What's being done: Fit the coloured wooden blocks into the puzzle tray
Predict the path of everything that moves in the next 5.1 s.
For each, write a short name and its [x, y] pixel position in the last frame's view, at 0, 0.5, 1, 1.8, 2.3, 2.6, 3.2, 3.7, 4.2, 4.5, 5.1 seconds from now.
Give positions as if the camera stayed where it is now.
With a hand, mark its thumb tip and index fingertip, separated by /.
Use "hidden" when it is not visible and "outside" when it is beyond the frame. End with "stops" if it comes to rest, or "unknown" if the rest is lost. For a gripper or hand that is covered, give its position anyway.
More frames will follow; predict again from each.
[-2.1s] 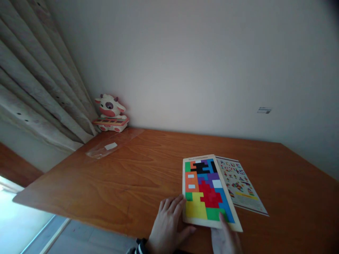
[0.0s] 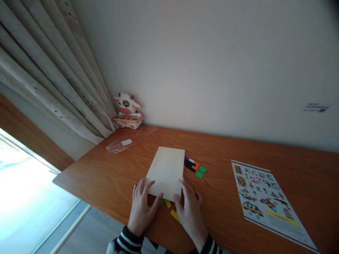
wooden puzzle tray: [166, 172] [222, 188] [216, 195] [224, 183] [217, 194] stops
left hand: [159, 194]/[154, 182] [183, 222]/[184, 197] [180, 206]/[171, 179] [177, 198]/[171, 179] [176, 197]/[172, 180] [174, 196]/[174, 183] [173, 194]/[176, 186] [172, 193]/[177, 186] [181, 202]/[183, 193] [181, 204]/[183, 194] [186, 212]/[186, 203]
right hand: [179, 194]/[179, 181] [245, 215]/[250, 203] [237, 225]/[241, 213] [229, 220]/[235, 199] [188, 228]/[194, 202] [206, 220]/[206, 209] [222, 229]/[222, 214] [223, 231]/[226, 215] [222, 232]/[222, 215] [222, 232]/[221, 216] [223, 235]/[220, 222]

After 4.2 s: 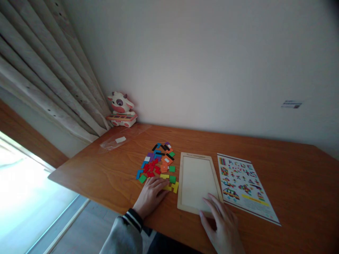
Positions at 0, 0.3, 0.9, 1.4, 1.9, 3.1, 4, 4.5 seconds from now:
yellow T-shaped block: hidden hidden [165, 191] [190, 198] [185, 201] stops
left hand: [168, 191]/[171, 183] [168, 192]/[171, 184] [171, 198]/[172, 192] [184, 201]/[189, 196] [179, 198]/[184, 193] [173, 189]/[175, 181] [172, 188]/[173, 182] [173, 188]/[176, 183]
right hand: [202, 214]/[203, 200] [202, 214]/[203, 201] [202, 215]/[200, 205] [196, 206]/[194, 200] [190, 205]/[190, 201] [187, 210]/[185, 201] [193, 207]/[190, 196] [194, 206]/[191, 195]

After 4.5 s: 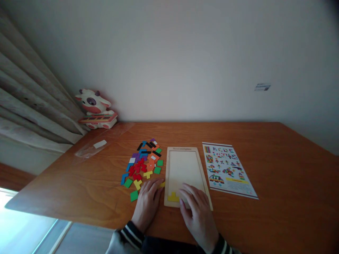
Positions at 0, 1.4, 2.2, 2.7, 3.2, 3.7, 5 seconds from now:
yellow T-shaped block: [162, 185] [183, 200] stops
yellow T-shaped block: [143, 192] [143, 192] [143, 192] [147, 192] [154, 194] [167, 201] [197, 203]
left hand: [160, 187]/[163, 181] [173, 207]/[176, 205] [172, 205]/[175, 204] [152, 189]/[155, 184] [153, 198]/[156, 192] [165, 205]/[167, 197] [143, 187]/[144, 182]
right hand: [183, 201]/[179, 190] [188, 199]/[185, 194] [186, 202]/[184, 196] [187, 202]/[185, 193] [189, 201]/[187, 191] [186, 207]/[184, 197] [195, 201]/[197, 197]

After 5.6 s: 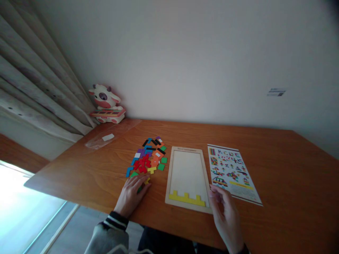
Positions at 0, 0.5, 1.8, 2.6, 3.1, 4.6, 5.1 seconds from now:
yellow T-shaped block: [147, 181] [168, 201] [203, 197] [213, 192] [191, 198] [162, 182] [163, 183]
red zigzag block: hidden hidden hidden [149, 184] [184, 205] [205, 192] [201, 195]
left hand: [148, 184]/[149, 176] [168, 205]/[169, 196] [151, 180]/[152, 171] [152, 185]/[153, 177] [188, 212]/[188, 199] [160, 182]/[163, 177] [162, 184]/[164, 179]
right hand: [211, 195]/[211, 188] [198, 206]/[196, 200] [204, 202]/[202, 193] [215, 196]/[216, 189] [200, 208]/[193, 202] [207, 198]/[206, 190] [205, 199]/[204, 192]

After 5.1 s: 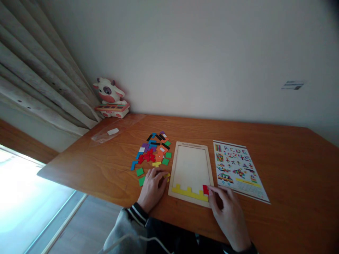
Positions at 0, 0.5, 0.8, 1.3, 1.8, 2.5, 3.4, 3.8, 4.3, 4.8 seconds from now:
red zigzag block: hidden hidden hidden hidden hidden [151, 159] [153, 161] [154, 162] [197, 197] [217, 200]
left hand: [166, 178]/[168, 173] [172, 185]/[176, 181] [173, 186]/[176, 183] [165, 179]/[169, 173] [153, 161]/[155, 156] [153, 161]/[154, 155] [155, 164]/[154, 158] [155, 164]/[155, 159] [197, 203]/[194, 188] [193, 203]/[196, 194]
right hand: [209, 194]/[209, 187] [207, 193]/[209, 192] [207, 193]/[209, 189] [209, 193]/[209, 188] [212, 192]/[212, 188] [212, 192]/[212, 187] [211, 192]/[211, 187] [212, 193]/[212, 187] [207, 206]/[204, 191] [214, 200]/[214, 205]

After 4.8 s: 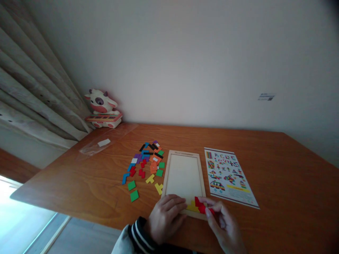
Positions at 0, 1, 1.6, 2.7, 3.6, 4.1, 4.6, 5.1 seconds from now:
red zigzag block: [210, 210] [201, 188] [197, 192] [198, 195] stops
red zigzag block: [142, 174] [142, 174] [142, 174] [143, 174] [183, 207] [197, 184] stops
left hand: [187, 216]/[190, 206] [183, 211]/[188, 210] [182, 210]/[188, 210] [147, 178]/[146, 170] [182, 215]/[185, 203] [166, 192]/[170, 182] [162, 193]/[170, 188] [162, 194]/[170, 189]
right hand: [207, 211]/[208, 217] [199, 190]/[198, 189] [200, 192]/[196, 189] [203, 197]/[202, 191] [185, 212]/[182, 203] [199, 184]/[197, 181] [199, 183]/[200, 183] [201, 184]/[201, 183]

